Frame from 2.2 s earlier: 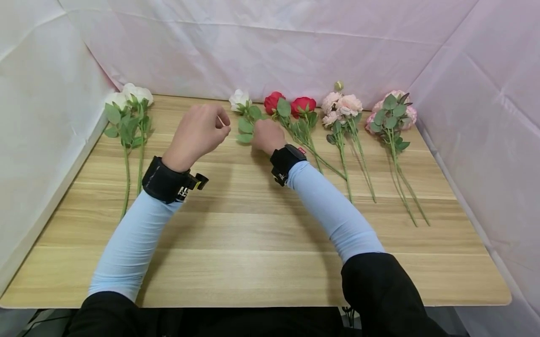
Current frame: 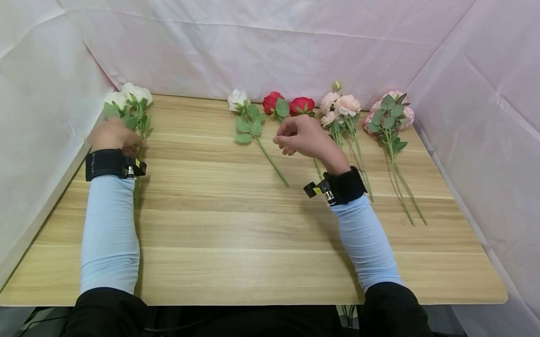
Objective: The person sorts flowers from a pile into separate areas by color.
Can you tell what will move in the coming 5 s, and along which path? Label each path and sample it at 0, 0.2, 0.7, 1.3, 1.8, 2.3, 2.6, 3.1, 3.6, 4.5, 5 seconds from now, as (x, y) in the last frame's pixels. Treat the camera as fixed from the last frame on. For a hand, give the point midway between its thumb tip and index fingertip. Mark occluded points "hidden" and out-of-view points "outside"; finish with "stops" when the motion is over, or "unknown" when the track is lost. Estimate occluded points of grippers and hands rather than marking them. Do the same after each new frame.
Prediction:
white rose with stem: (142, 125) (142, 126) (142, 125) (140, 85) (186, 79) (255, 105) (274, 107) (275, 109) (272, 116) (254, 125) (255, 128)
left hand: (135, 146) (136, 147) (136, 146) (136, 121) (179, 114) (242, 139) (255, 147) (259, 148) (255, 141) (231, 124) (232, 125)
right hand: (275, 141) (275, 141) (275, 142) (278, 138) (276, 138) (262, 133) (261, 134) (263, 129) (260, 130) (258, 129) (257, 133)

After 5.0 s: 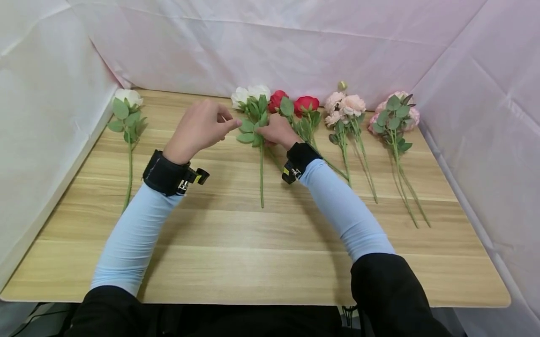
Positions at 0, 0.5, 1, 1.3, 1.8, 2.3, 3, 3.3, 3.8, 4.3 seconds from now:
white rose with broad leaves: (129, 133) (129, 133) (129, 133) (129, 133) (129, 133) (129, 133) (140, 126) (140, 116) (150, 97) (200, 97)
left hand: (237, 123) (237, 127) (237, 135) (236, 135) (164, 128) (122, 138) (120, 141) (116, 130) (113, 112) (162, 110)
right hand: (261, 132) (265, 130) (282, 133) stops

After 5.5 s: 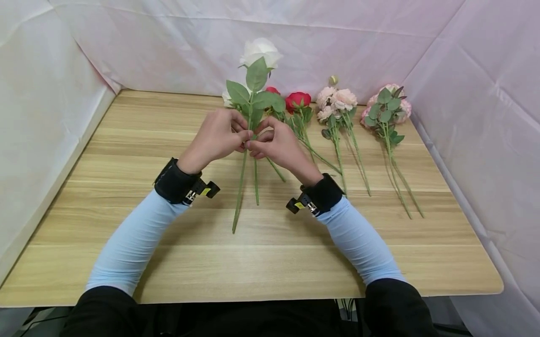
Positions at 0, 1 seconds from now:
left hand: (249, 133) (219, 92)
right hand: (250, 137) (264, 127)

